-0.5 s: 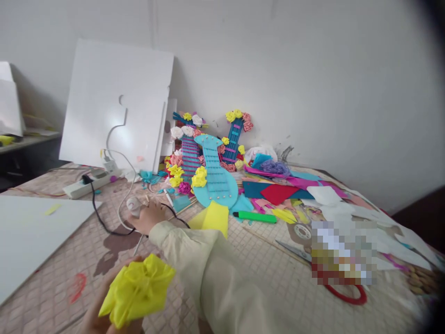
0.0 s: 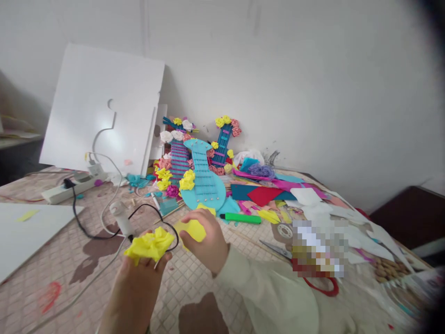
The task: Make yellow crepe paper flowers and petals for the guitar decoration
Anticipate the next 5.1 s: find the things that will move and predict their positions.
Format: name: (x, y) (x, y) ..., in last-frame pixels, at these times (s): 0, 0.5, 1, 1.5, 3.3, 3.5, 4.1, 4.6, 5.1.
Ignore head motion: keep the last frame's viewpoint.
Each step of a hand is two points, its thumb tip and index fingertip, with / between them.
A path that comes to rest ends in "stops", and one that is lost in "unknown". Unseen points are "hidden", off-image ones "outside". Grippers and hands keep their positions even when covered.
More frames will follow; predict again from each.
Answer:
yellow crepe paper flower: hidden (220, 228) (230, 181) hidden (213, 175) (212, 176) (214, 175) (220, 174) (220, 174)
right hand: (180, 231)/(181, 223) (238, 232)/(236, 232) (236, 181)/(236, 181) unknown

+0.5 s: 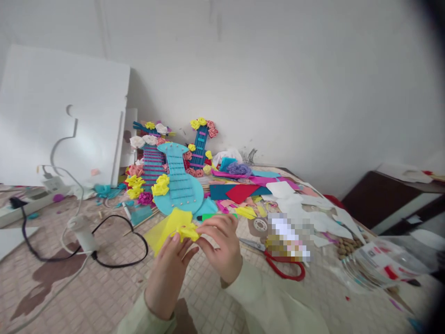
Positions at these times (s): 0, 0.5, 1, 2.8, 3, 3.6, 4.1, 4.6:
yellow crepe paper flower: (188, 231) (204, 183) hidden (192, 178) stops
left hand: (175, 235)/(178, 234) (185, 210)/(182, 208) (171, 215)/(169, 212) (175, 221)/(176, 216) (176, 221)/(176, 216) (174, 217)/(178, 213) (162, 211)/(178, 208) (215, 252)/(215, 238)
right hand: (199, 234)/(196, 234) (208, 182)/(209, 182) unknown

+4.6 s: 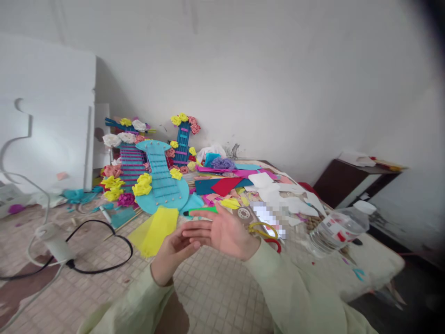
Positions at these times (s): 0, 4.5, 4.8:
left hand: (200, 241)/(200, 229) (152, 227)/(148, 238) (144, 216)/(166, 216)
right hand: (215, 199)/(191, 216) (241, 229)/(254, 232) (224, 229)/(223, 230)

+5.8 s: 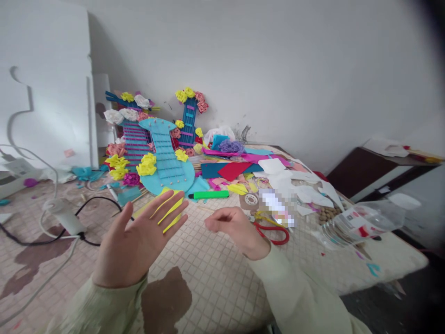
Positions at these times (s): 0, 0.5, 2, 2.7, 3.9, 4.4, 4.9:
yellow crepe paper sheet: (170, 210) (170, 210) (170, 210) (170, 210) (169, 205) (178, 191) (200, 219)
left hand: (132, 200)/(171, 192) (140, 211)/(187, 201) (168, 216)/(164, 205) (157, 210)/(157, 196) (151, 200)/(151, 198) (168, 203)/(165, 202) (194, 218)/(189, 219)
right hand: (204, 225)/(207, 225) (200, 214)/(192, 210) unknown

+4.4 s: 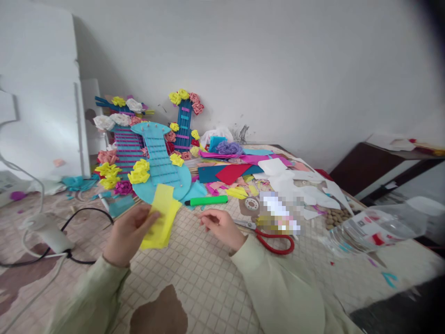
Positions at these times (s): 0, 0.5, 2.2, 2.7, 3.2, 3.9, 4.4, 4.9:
yellow crepe paper sheet: (159, 210) (190, 238) (185, 253) (188, 249) (188, 250) (191, 243) (189, 248) (193, 244)
left hand: (160, 215)/(157, 213) (188, 231)/(184, 230) (194, 262)/(187, 267) (196, 257)/(199, 267) (201, 262)/(201, 260) (196, 254)/(202, 262) (195, 263)/(191, 268) (194, 257)/(191, 267)
right hand: (201, 220)/(198, 219) (210, 224)/(205, 221) (200, 235)/(199, 224) (199, 231)/(201, 227) (198, 233)/(200, 229) (205, 223)/(206, 222) (202, 229)/(204, 225) (205, 223)/(207, 219)

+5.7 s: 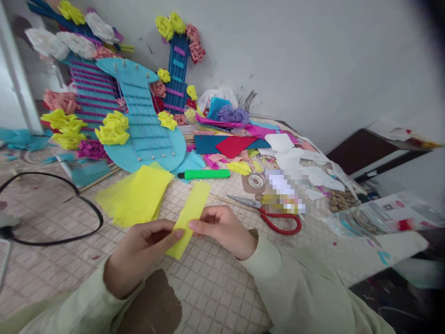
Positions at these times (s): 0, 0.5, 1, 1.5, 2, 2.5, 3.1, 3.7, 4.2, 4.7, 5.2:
yellow crepe paper sheet: (189, 219) (187, 217) (185, 212) (172, 235) (170, 236) (167, 237) (162, 249) (174, 259) (155, 246) (166, 264) (182, 275)
left hand: (187, 234)/(187, 237) (187, 234)/(187, 237) (185, 230)/(185, 236) (187, 229)/(182, 245) (184, 224)/(180, 239) (179, 222)/(178, 230) (168, 209)/(166, 213) (182, 228)/(182, 227) (156, 202)/(153, 203) (172, 214)/(169, 216) (169, 213)/(188, 214)
right hand: (186, 229)/(189, 230) (183, 233)/(187, 237) (182, 240)/(186, 247) (175, 265)/(179, 269) (175, 267)/(179, 267) (173, 270)/(179, 266) (173, 284)/(179, 280) (172, 259)/(178, 260) (170, 277)/(174, 280) (173, 259)/(169, 247) (179, 261)/(177, 258)

